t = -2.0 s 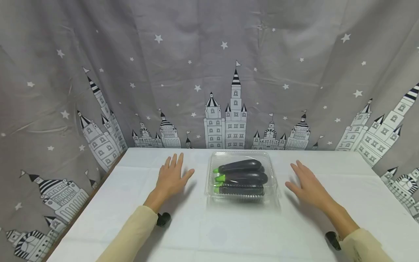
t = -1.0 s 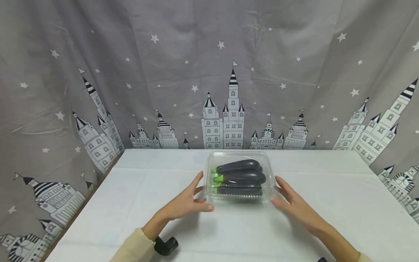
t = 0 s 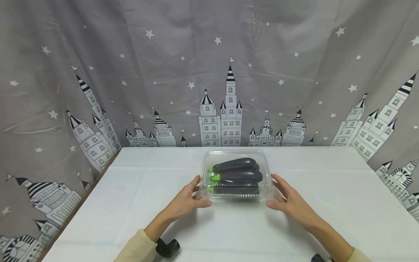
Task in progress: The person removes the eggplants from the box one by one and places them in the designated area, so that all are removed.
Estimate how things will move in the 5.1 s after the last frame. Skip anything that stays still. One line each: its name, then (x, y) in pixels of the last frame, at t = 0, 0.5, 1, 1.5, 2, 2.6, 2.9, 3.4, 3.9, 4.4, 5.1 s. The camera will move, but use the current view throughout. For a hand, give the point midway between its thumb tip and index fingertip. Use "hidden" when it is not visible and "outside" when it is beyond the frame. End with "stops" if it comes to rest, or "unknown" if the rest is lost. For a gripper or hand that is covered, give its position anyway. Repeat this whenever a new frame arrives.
clear plastic box lid: (236, 170) (235, 170) (235, 169) (235, 169) (236, 168) (236, 167) (236, 167) (237, 165) (238, 164) (238, 163) (234, 132)

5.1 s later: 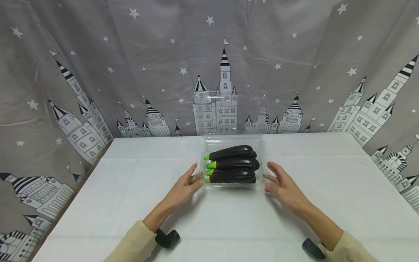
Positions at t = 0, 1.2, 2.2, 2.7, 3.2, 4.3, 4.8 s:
right hand: (258, 172) (258, 172) (248, 141) (229, 141) (221, 143) (218, 152) (219, 152)

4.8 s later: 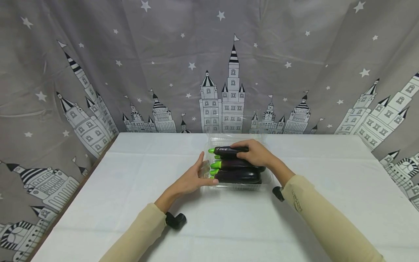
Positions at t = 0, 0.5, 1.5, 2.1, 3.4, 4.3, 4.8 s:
dark purple eggplant: (236, 151) (235, 152) (239, 142) (243, 140) (249, 144) (254, 148) (263, 150)
right hand: (226, 150) (226, 151) (230, 142) (234, 138) (238, 140) (244, 143) (253, 147)

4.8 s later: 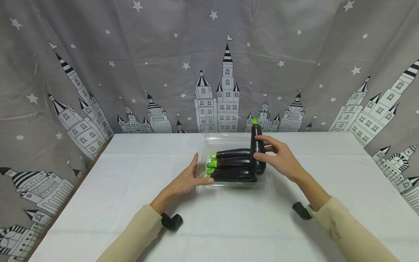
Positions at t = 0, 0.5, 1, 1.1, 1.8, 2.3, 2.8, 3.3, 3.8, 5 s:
dark purple eggplant: (257, 148) (271, 153) (280, 161) (281, 163) (284, 172) (285, 172) (284, 172) (283, 172) (277, 172) (274, 172)
right hand: (247, 145) (261, 148) (269, 155) (270, 158) (272, 166) (273, 166) (273, 164) (274, 164) (275, 164) (270, 168)

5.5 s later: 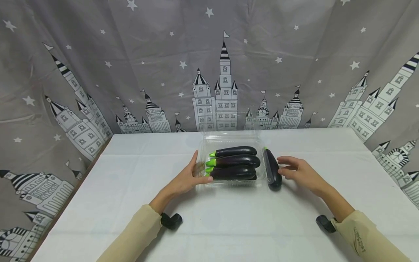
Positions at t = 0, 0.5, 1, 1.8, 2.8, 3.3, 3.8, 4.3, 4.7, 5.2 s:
dark purple eggplant: (235, 161) (235, 161) (235, 161) (235, 161) (235, 160) (236, 159) (236, 159) (237, 158) (238, 154) (242, 151)
right hand: (269, 165) (274, 160) (267, 151) (238, 149) (222, 153) (224, 156) (224, 156) (224, 155) (226, 151) (229, 150)

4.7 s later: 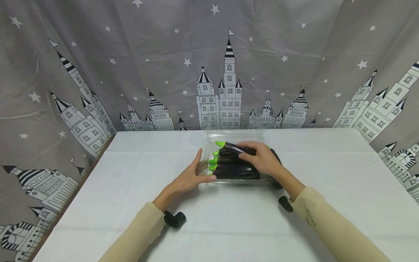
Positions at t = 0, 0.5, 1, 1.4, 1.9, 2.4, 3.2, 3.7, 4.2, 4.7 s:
dark purple eggplant: (242, 154) (245, 150) (250, 148) (254, 147) (257, 147) (261, 149) (278, 153) (290, 162) (291, 168) (290, 170)
right hand: (230, 150) (233, 149) (236, 146) (241, 146) (245, 147) (249, 146) (268, 147) (279, 154) (279, 159) (278, 159)

